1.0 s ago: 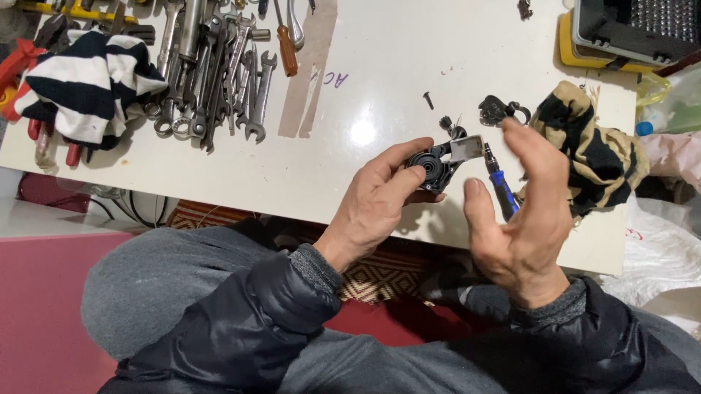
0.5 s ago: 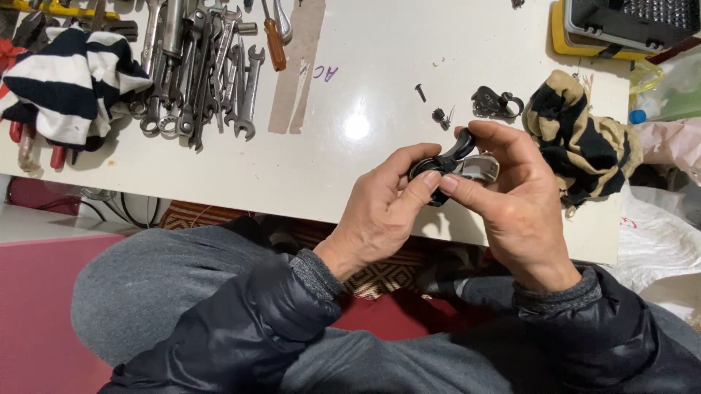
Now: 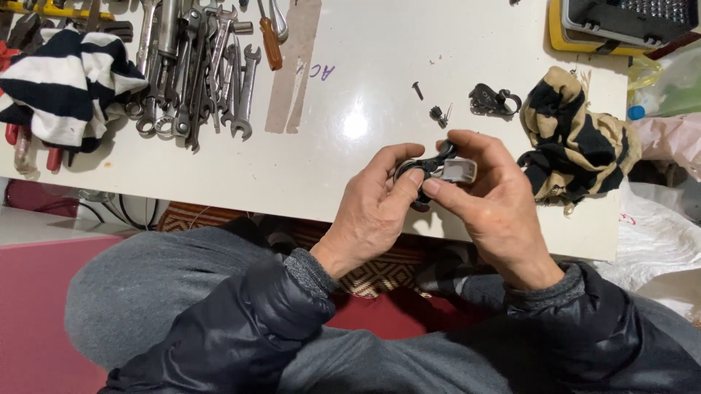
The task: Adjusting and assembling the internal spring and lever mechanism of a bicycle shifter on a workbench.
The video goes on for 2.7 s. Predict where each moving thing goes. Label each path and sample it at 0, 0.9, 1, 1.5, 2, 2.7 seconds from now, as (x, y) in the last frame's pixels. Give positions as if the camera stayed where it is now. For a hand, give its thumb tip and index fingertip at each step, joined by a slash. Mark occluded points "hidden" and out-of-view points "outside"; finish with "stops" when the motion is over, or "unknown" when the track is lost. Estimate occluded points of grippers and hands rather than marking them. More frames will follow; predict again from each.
black bicycle shifter with silver lever: (432, 175) (375, 151) (374, 151) (381, 135) (377, 74) (381, 70)
left hand: (416, 173)/(423, 151) (358, 149)/(359, 142) (355, 149)/(358, 140) (365, 127)/(373, 122) (356, 58)/(378, 67) (360, 55)/(377, 59)
right hand: (430, 183)/(449, 134) (468, 116)/(465, 109) (476, 110)/(471, 105) (533, 72)/(526, 69) (468, 77)/(469, 73) (421, 83)/(430, 86)

